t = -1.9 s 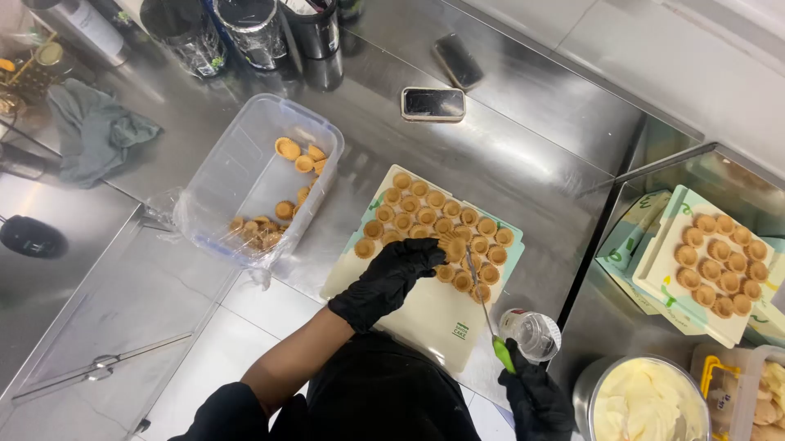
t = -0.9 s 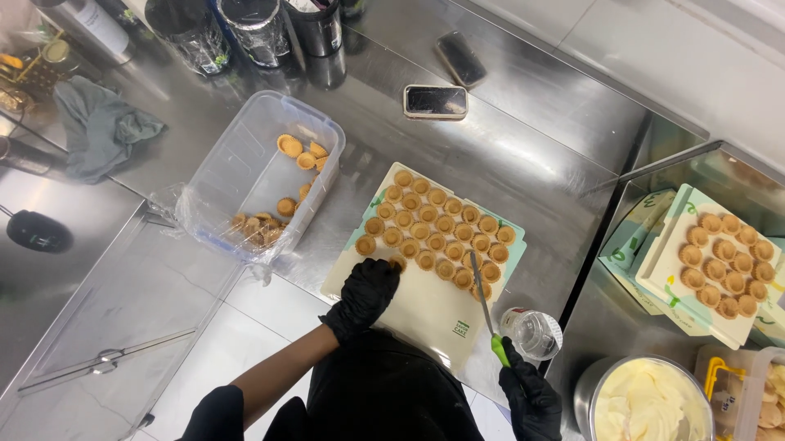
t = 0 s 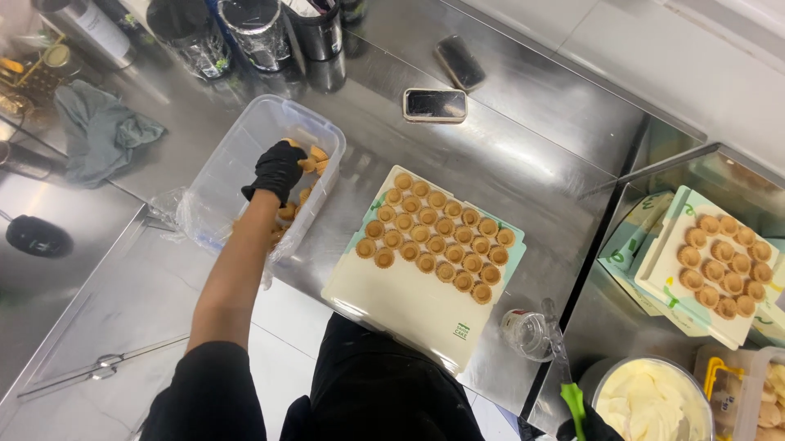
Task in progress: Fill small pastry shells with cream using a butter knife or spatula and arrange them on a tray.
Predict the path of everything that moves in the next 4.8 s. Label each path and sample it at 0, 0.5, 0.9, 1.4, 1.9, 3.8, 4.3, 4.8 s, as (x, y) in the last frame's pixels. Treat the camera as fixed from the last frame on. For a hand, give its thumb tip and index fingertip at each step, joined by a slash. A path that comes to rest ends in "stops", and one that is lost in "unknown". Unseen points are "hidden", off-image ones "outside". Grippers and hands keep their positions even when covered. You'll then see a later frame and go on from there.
green-handled spatula: (563, 361) (549, 359) (552, 362) (549, 401) (546, 391) hidden (473, 301) (491, 325)
small pastry shell: (341, 174) (393, 196) (438, 215) (522, 327) (542, 344) (403, 266) stops
small pastry shell: hidden hidden (302, 150) (302, 150) (302, 150) (293, 141) (429, 219) (452, 253)
left hand: (299, 160)/(302, 152) (296, 157)/(288, 153) (428, 229)/(429, 220) (516, 326)/(520, 329) (530, 340)/(534, 344) (295, 142)/(284, 137) (407, 226)/(416, 225) (433, 273)/(436, 264)
right hand: (578, 409)/(569, 391) (565, 394)/(559, 379) (571, 402)/(556, 389) outside outside/(553, 422) unknown

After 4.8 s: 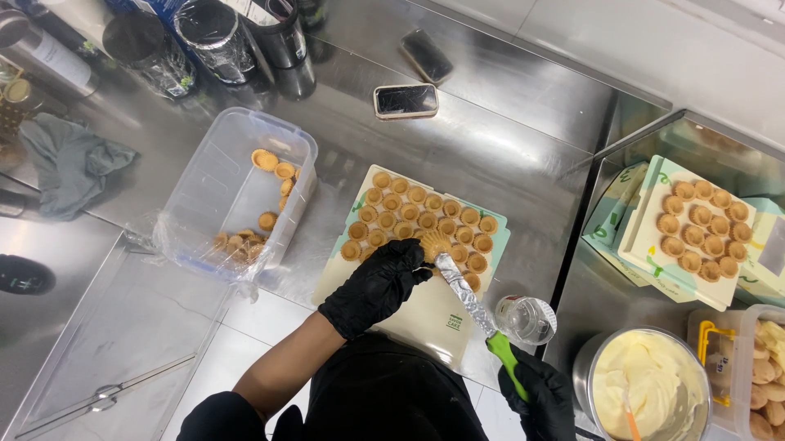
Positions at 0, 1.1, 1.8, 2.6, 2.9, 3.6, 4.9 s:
green-handled spatula: (478, 314) (510, 312) (567, 335) (541, 332) (549, 335) (542, 380) (541, 349)
small pastry shell: (433, 246) (409, 275) stops
small pastry shell: (267, 160) (267, 160) (270, 144) (273, 126) (379, 163) (543, 305) (435, 278)
left hand: (415, 267)/(418, 258) (406, 295)/(412, 284) (278, 149)/(278, 136) (281, 136)/(271, 132) (359, 167)/(362, 168) (533, 310)/(535, 311) (428, 299)/(435, 279)
right hand: (522, 372)/(507, 350) (518, 371)/(529, 346) (572, 392)/(571, 362) (562, 361)/(542, 351) (570, 377)/(554, 369) (544, 427)/(557, 407) (542, 398)/(547, 384)

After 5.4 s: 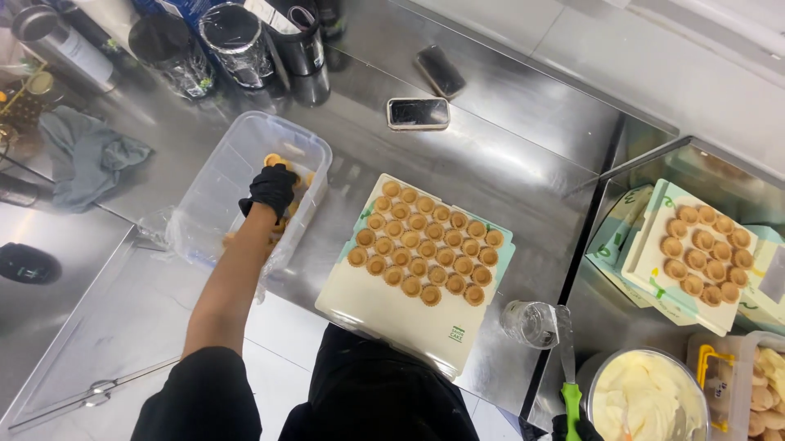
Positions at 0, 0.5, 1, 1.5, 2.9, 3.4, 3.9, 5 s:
green-handled spatula: (523, 358) (502, 343) (476, 325) (518, 333) hidden (519, 343) (492, 332) (571, 349)
small pastry shell: (319, 175) (356, 180) (454, 271) (464, 310) (449, 304) stops
small pastry shell: hidden (282, 172) (282, 172) (282, 172) hidden (299, 153) (474, 267) (484, 317)
left hand: (292, 181)/(292, 174) (342, 199)/(346, 185) (440, 283)/(446, 280) (461, 323)/(465, 308) (310, 181)/(307, 171) (301, 161)/(300, 145) (468, 282)/(481, 276) (477, 328)/(478, 320)

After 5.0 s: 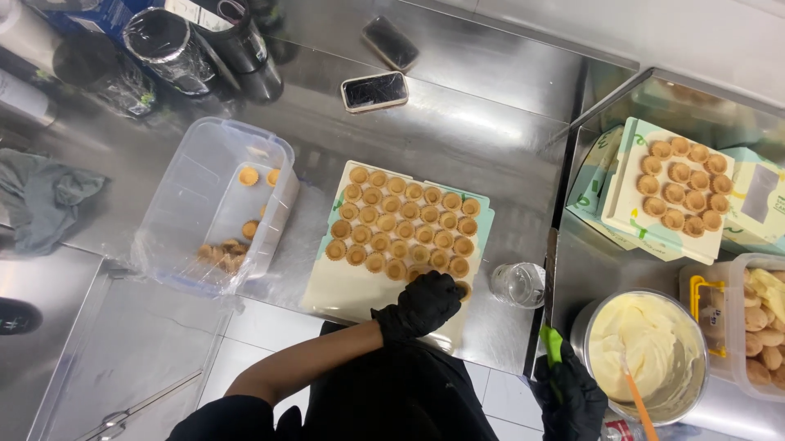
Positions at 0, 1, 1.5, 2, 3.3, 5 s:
green-handled spatula: (549, 306) (531, 302) (523, 301) (539, 302) (544, 315) (483, 296)
small pastry shell: (249, 175) (249, 175) (241, 163) (369, 182) hidden (325, 270)
left hand: (457, 302)/(456, 295) (248, 180)/(239, 167) (244, 167)/(233, 174) (347, 195)/(350, 187) (432, 310)/(434, 299) (276, 193)/(279, 178)

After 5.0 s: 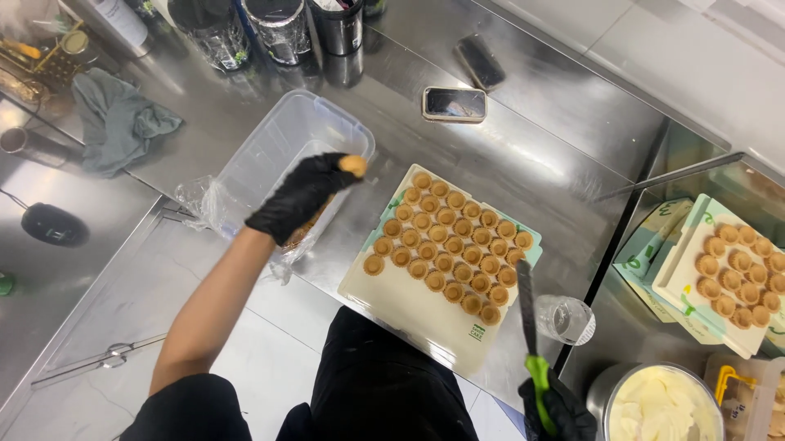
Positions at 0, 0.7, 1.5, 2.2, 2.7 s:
green-handled spatula: (531, 337) (467, 311) (492, 331) (554, 350) (519, 340)
small pastry shell: (352, 165) (437, 265) (390, 274) stops
left hand: (358, 182)/(363, 168) (427, 277)/(430, 263) (380, 293)/(386, 283) (274, 217)/(273, 212) (432, 237)/(440, 211)
right hand: (539, 417)/(539, 387) (489, 378)/(495, 355) (505, 391)/(513, 367) (565, 407)/(560, 382) (542, 402)/(536, 374)

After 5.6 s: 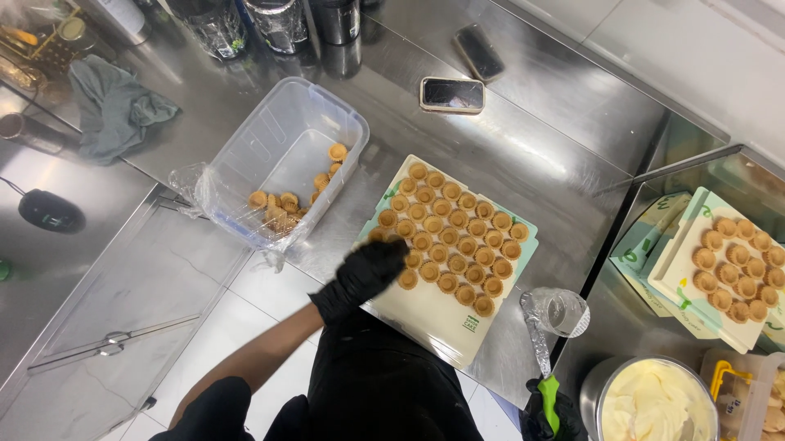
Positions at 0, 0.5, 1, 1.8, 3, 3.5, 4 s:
green-handled spatula: hidden hidden (544, 348) (506, 319) (515, 325) (520, 333) (575, 353)
small pastry shell: hidden hidden hidden (489, 257) (420, 287) stops
left hand: (399, 266)/(403, 246) (279, 206)/(280, 200) (321, 192)/(321, 186) (475, 268)/(486, 264) (410, 299)/(415, 291) (423, 282)/(429, 257) (287, 176)/(285, 173)

